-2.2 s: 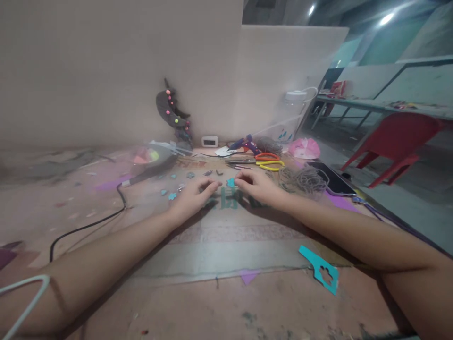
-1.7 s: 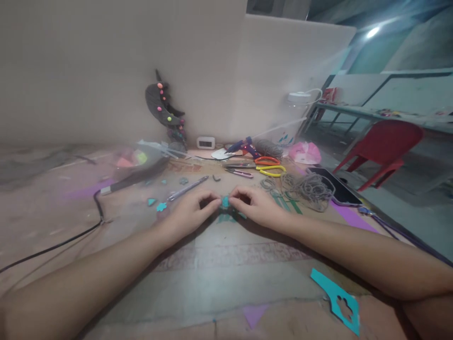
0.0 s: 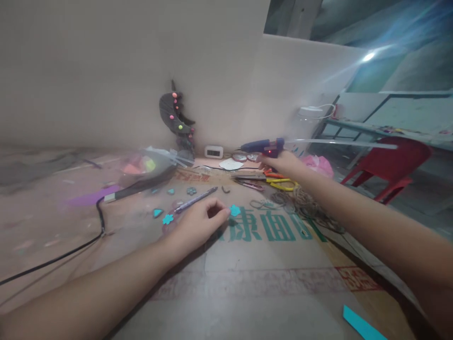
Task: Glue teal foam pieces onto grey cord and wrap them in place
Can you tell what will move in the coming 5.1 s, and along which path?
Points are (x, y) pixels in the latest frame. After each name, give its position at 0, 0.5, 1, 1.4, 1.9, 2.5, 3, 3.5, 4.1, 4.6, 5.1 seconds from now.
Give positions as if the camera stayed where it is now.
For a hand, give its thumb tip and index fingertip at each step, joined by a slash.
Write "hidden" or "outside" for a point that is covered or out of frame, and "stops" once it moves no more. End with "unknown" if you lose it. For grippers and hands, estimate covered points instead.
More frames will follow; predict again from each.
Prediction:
blue hot glue gun: (264, 147) (279, 203) (272, 213) stops
right hand: (258, 160)/(257, 164) (264, 211)/(267, 212) (259, 221)/(266, 220) (256, 220)/(267, 221) (257, 221)/(269, 222) (258, 221)/(269, 222) (257, 222)/(266, 222) (258, 222)/(265, 223) (258, 220)/(268, 221) stops

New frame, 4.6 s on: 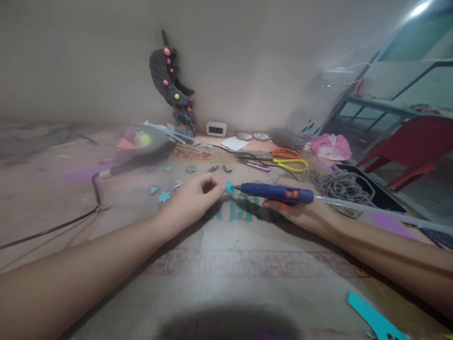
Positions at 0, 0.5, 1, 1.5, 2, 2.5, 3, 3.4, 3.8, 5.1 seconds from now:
blue hot glue gun: (277, 194) (277, 194) (277, 193) (277, 194) (277, 195) (277, 195) (278, 193) (277, 193) (309, 126) (254, 131)
right hand: (263, 197)/(273, 201) (261, 199)/(272, 200) (264, 198)/(274, 201) (264, 200)/(272, 201) (263, 201)/(272, 203) (263, 201)/(270, 202) (263, 199)/(272, 201) (263, 200)/(274, 202) (287, 134)/(277, 144) (269, 185)/(264, 183)

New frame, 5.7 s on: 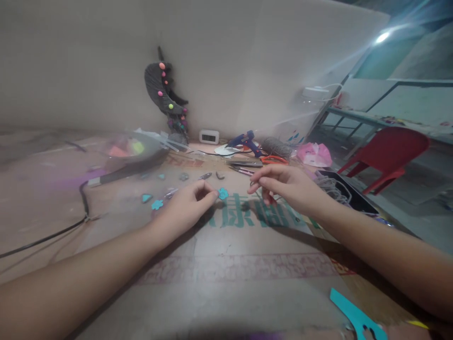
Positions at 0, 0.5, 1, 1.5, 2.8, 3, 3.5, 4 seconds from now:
short grey cord piece: (253, 192) (243, 196) (236, 196) hidden (230, 202) (231, 202) (231, 202) (233, 198)
left hand: (217, 192)/(211, 201) (219, 193)/(213, 202) (218, 189)/(212, 198) (216, 187)/(212, 197) (223, 194)/(218, 203) (224, 193)/(220, 204) (226, 200)/(221, 206) (221, 198)/(217, 207)
right hand: (255, 180)/(253, 180) (246, 196)/(246, 202) (239, 192)/(240, 198) (269, 162)/(270, 170) (225, 198)/(231, 199) (225, 197)/(232, 203) (225, 199)/(232, 203) (237, 199)/(236, 195)

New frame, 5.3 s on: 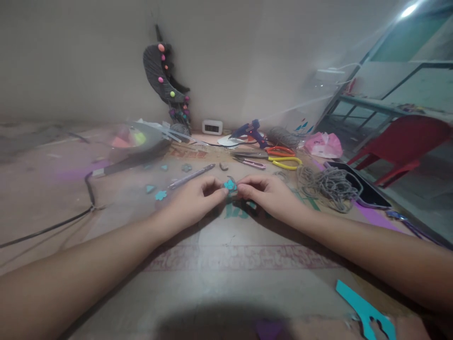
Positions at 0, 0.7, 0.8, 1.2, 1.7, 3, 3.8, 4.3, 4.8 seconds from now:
teal foam flower: (229, 185) (236, 187) (237, 189) (232, 212) (236, 209) (236, 192) stops
short grey cord piece: (233, 184) (239, 183) (240, 185) (234, 196) (236, 197) (235, 200) (235, 198) stops
left hand: (228, 190)/(222, 199) (233, 198)/(232, 201) (230, 196)/(234, 190) (233, 198)/(244, 188) (231, 198)/(234, 204) (231, 198)/(228, 205) (233, 197)/(228, 207) (231, 198)/(226, 208) (230, 187)/(232, 190)
right hand: (234, 188)/(232, 193) (235, 188)/(242, 195) (236, 189)/(243, 197) (233, 206)/(240, 215) (236, 204)/(244, 212) (236, 199)/(239, 201) (235, 195)/(237, 199) (234, 194)/(233, 196) (237, 192)/(239, 198)

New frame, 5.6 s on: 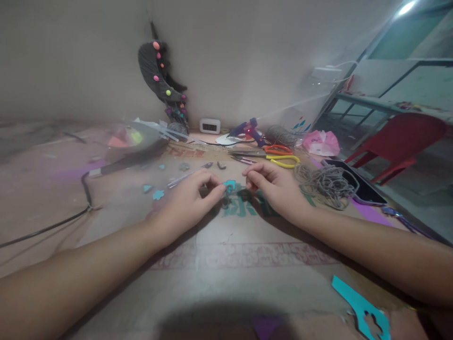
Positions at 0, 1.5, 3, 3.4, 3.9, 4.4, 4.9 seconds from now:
right hand: (247, 171)/(246, 177) (232, 196)/(232, 186) (236, 187)/(240, 200) (237, 182)/(235, 184) (266, 149)/(267, 167) (239, 187)/(255, 181) (236, 187)/(241, 181)

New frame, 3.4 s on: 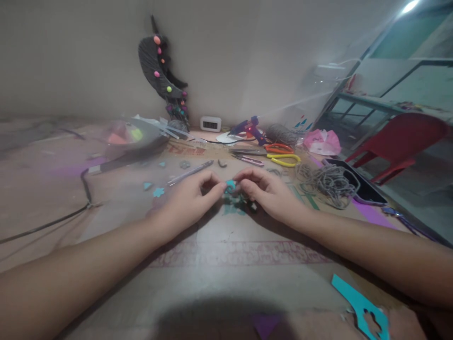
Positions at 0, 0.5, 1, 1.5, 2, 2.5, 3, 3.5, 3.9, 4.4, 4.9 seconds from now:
left hand: (227, 184)/(221, 195) (223, 179)/(218, 190) (223, 179)/(218, 189) (224, 180)/(219, 191) (222, 179)/(218, 188) (222, 179)/(219, 188) (227, 182)/(220, 193) (228, 185)/(221, 196) (231, 188)/(226, 198) (228, 191)/(222, 200) (229, 194)/(222, 203)
right hand: (238, 181)/(235, 183) (268, 147)/(268, 166) (241, 186)/(256, 179) (237, 185)/(242, 180) (252, 164)/(256, 185) (235, 195)/(239, 181) (236, 188)/(240, 191) (232, 190)/(234, 197) stops

